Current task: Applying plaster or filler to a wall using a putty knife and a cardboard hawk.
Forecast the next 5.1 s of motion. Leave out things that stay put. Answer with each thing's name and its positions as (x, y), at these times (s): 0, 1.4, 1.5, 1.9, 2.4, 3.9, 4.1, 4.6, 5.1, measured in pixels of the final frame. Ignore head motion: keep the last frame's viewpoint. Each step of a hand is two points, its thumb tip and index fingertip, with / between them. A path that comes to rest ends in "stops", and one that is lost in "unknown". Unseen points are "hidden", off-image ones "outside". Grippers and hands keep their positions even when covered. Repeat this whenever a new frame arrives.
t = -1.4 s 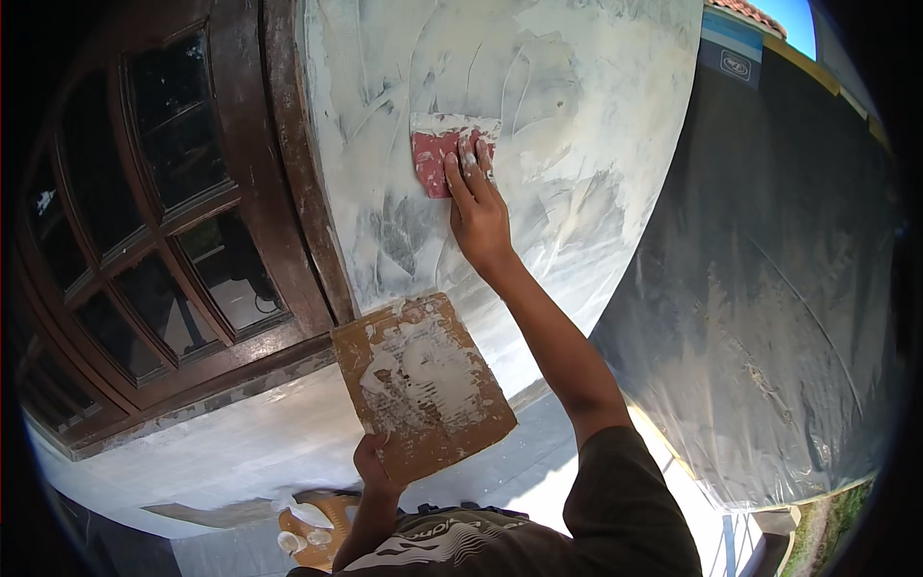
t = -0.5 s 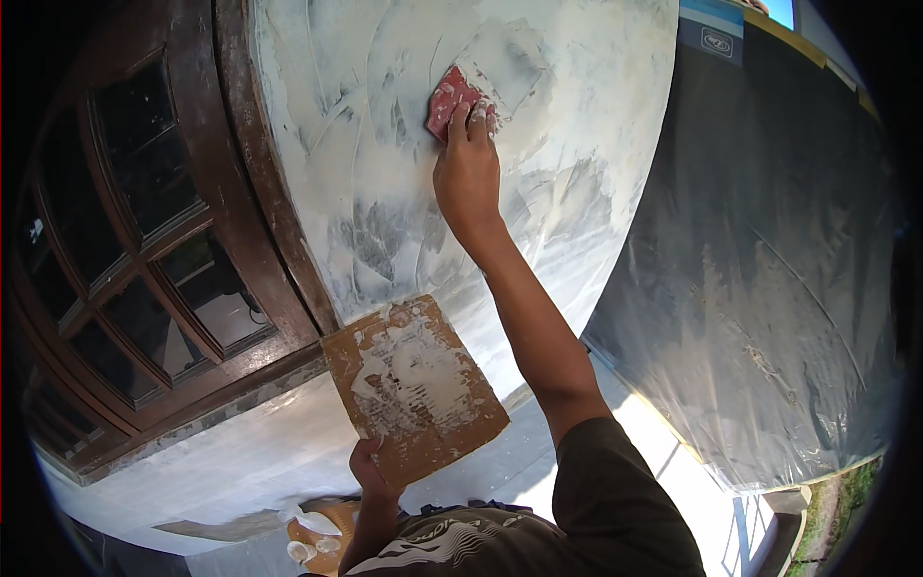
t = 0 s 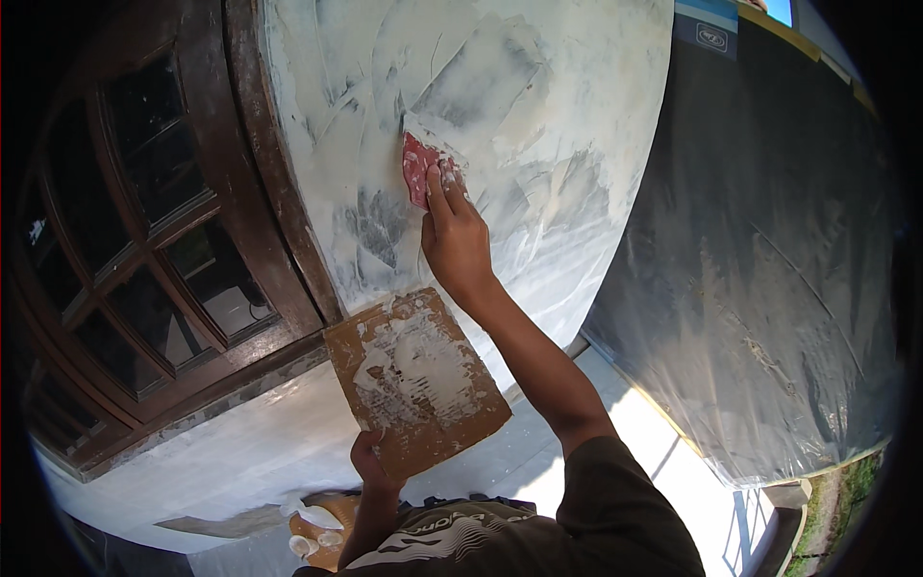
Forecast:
red putty scraper: (431, 162) (340, 128) (338, 167) (320, 108) (348, 140) (543, 375) (576, 372) (598, 339) (576, 312)
plaster-smeared cardboard hawk: (417, 381) (333, 415) (328, 417) (331, 413) (326, 414) (489, 433) (528, 427) (550, 402) (519, 381)
left hand: (372, 434)/(386, 410) (291, 459)/(308, 437) (288, 460)/(304, 437) (289, 456)/(307, 432) (286, 456)/(303, 434) (456, 484)/(467, 462) (500, 479)/(507, 457) (518, 456)/(526, 433) (484, 438)/(494, 413)
right hand: (442, 215)/(440, 171) (345, 176)/(341, 133) (344, 220)/(335, 177) (335, 160)/(322, 114) (365, 207)/(349, 153) (565, 377)/(554, 367) (597, 373)/(586, 367) (623, 346)/(611, 337) (605, 326)/(592, 314)

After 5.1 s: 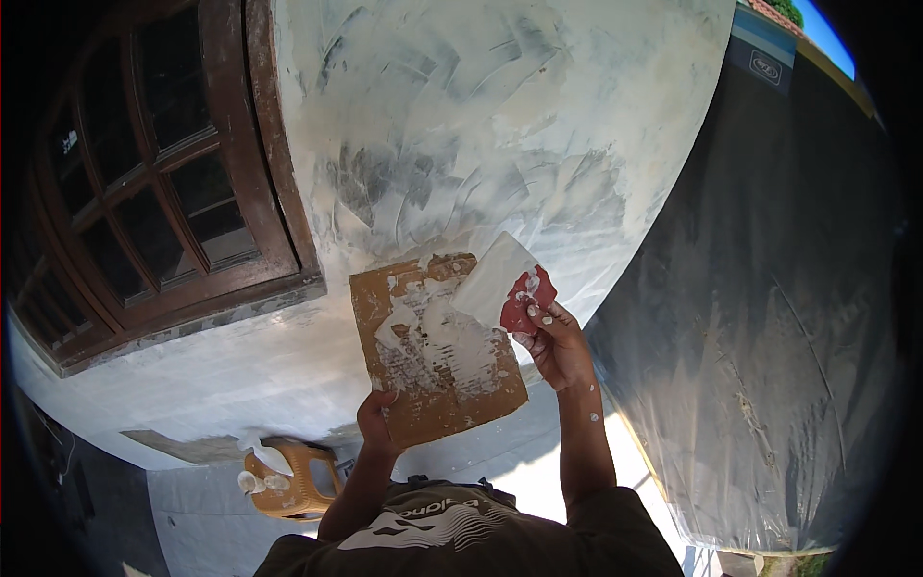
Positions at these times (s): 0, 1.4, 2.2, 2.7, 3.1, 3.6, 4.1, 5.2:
red putty scraper: (505, 287) (362, 140) (359, 170) (347, 202) (340, 226) (355, 309) (383, 294) (380, 177)
plaster-smeared cardboard hawk: (437, 349) (252, 320) (268, 325) (270, 332) (271, 335) (277, 347) (272, 349) (257, 339)
left hand: (383, 396)/(404, 374) (210, 363)/(226, 341) (216, 362)/(236, 345) (221, 372)/(240, 354) (223, 377)/(242, 356) (230, 387)/(247, 368) (228, 393)/(244, 370) (210, 382)/(228, 360)
right hand: (535, 310)/(525, 294) (355, 179)/(358, 149) (351, 209)/(354, 176) (337, 239)/(340, 209) (331, 257)/(335, 231) (364, 331)/(361, 314) (394, 317)/(395, 302) (369, 216)/(378, 185)

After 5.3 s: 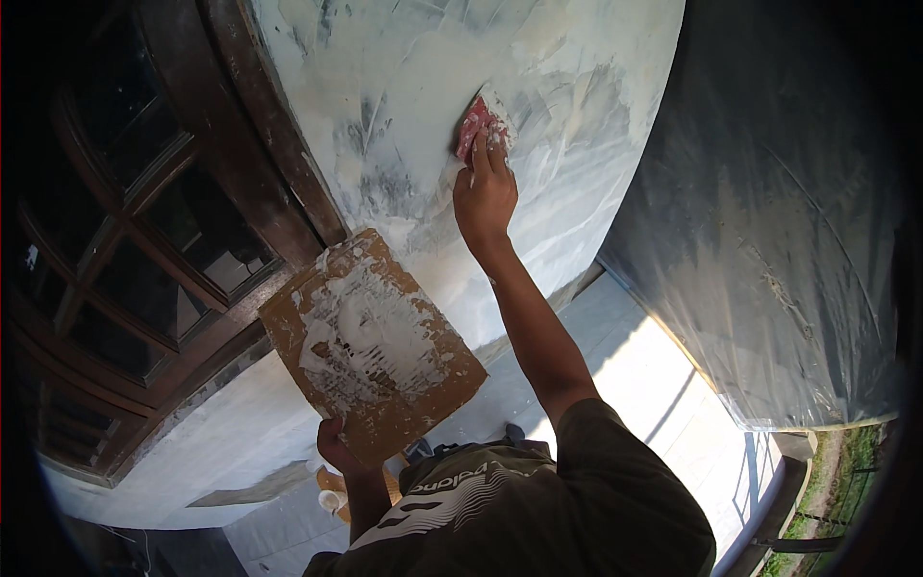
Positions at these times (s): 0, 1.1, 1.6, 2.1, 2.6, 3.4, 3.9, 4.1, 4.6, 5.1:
red putty scraper: (485, 124) (460, 226) (482, 131) (466, 171) (503, 117) (465, 160) (489, 179) (522, 97) (458, 120) (441, 161)
plaster-smeared cardboard hawk: (372, 345) hidden (368, 346) (374, 334) (368, 338) (375, 333) (368, 332) (368, 334) (374, 331) (374, 322)
right hand: (475, 169)/(484, 133) (473, 257)/(473, 227) (477, 169)/(483, 135) (462, 214)/(463, 180) (504, 156)/(512, 125) (453, 203)/(459, 164) (490, 217)/(497, 182) (516, 133)/(524, 103) (445, 170)/(453, 126) (435, 208)/(432, 171)

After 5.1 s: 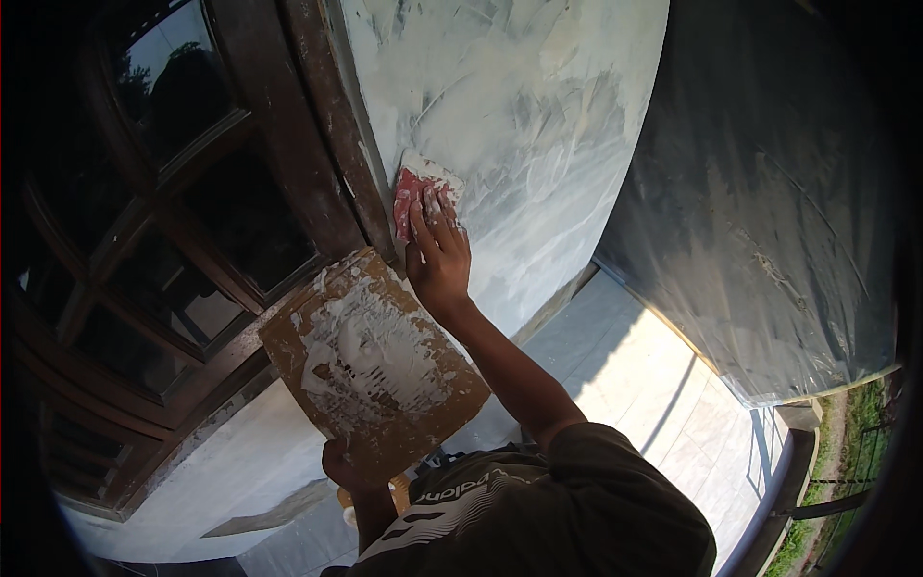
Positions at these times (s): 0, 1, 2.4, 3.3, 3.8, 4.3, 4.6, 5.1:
red putty scraper: (425, 192) (445, 128) (464, 352) (662, 241) (587, 117) (528, 154) (544, 172) (518, 137)
plaster-smeared cardboard hawk: (372, 364) (376, 377) (399, 408) (588, 360) (512, 355) (466, 317) (463, 311) (453, 324)
left hand: (335, 441)/(348, 405) (340, 454)/(349, 415) (372, 481)/(375, 447) (571, 436)/(565, 401) (499, 438)/(492, 402) (440, 400)/(442, 363) (439, 398)/(439, 361) (432, 411)/(433, 369)
right hand: (424, 241)/(417, 205) (431, 184)/(440, 131) (498, 349)/(478, 331) (679, 257)/(668, 241) (587, 147)/(595, 118) (521, 186)/(530, 153) (548, 200)/(554, 168) (507, 170)/(525, 132)

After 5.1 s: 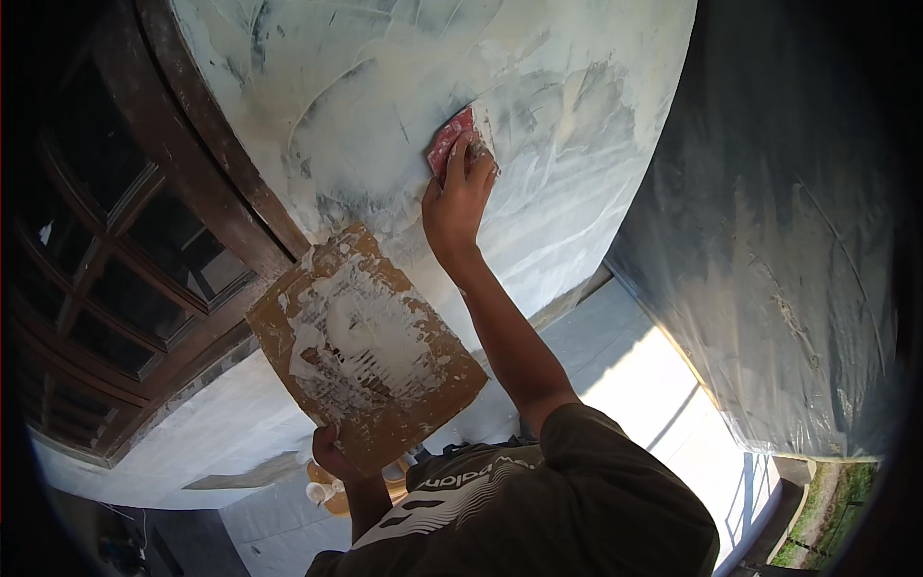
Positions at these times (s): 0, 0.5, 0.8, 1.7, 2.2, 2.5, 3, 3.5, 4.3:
red putty scraper: (460, 143) (446, 216) (488, 130) (479, 238) (438, 306) (516, 330) (590, 329) (636, 228) (522, 143)
plaster-smeared cardboard hawk: (365, 345) (385, 351) (384, 348) (375, 356) (366, 372) (432, 364) (524, 338) (553, 322) (440, 332)
left hand: (328, 428)/(339, 387) (347, 425)/(358, 390) (346, 425)/(356, 387) (338, 431)/(347, 394) (339, 441)/(345, 406) (412, 438)/(412, 400) (514, 399)/(512, 369) (525, 387)/(527, 354) (408, 407)/(413, 374)
right hand: (446, 181)/(467, 138) (447, 250)/(457, 210) (481, 172)/(496, 132) (490, 252)/(489, 233) (464, 314)/(469, 271) (534, 329)/(538, 282) (616, 319)/(602, 287) (658, 236)/(642, 218) (512, 171)/(524, 140)

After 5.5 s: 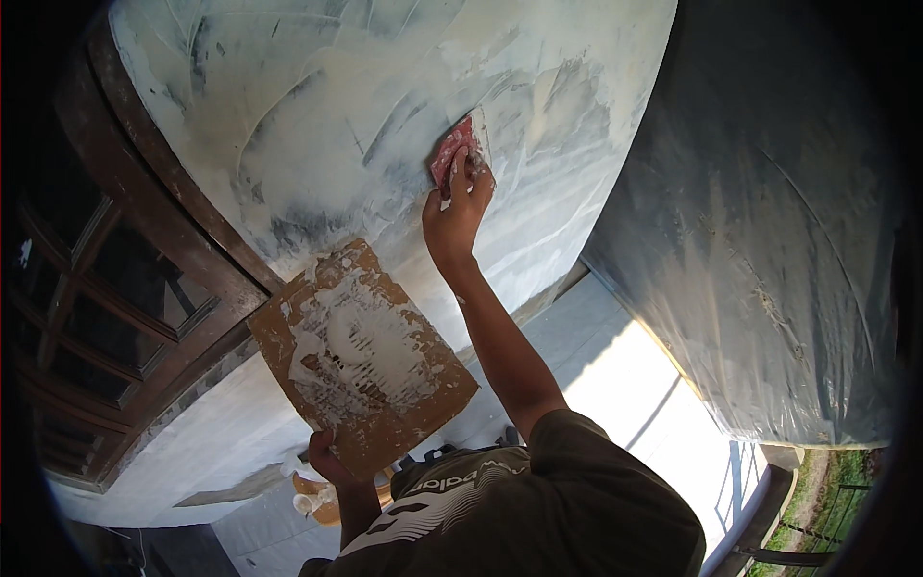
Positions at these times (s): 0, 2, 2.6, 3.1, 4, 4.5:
red putty scraper: (459, 151) (427, 192) (444, 303) (388, 362) (285, 401) (565, 280)
plaster-smeared cardboard hawk: (361, 358) (358, 377) (331, 397) (316, 416) (275, 443) (521, 341)
left hand: (322, 433)/(333, 393) (312, 454)/(325, 418) (297, 465)/(306, 434) (286, 476)/(294, 444) (259, 495)/(263, 462) (495, 407)/(492, 374)
right hand: (445, 194)/(464, 149) (414, 238)/(428, 197) (463, 326)/(459, 305) (411, 380)/(411, 347) (286, 396)/(275, 349) (577, 271)/(560, 242)

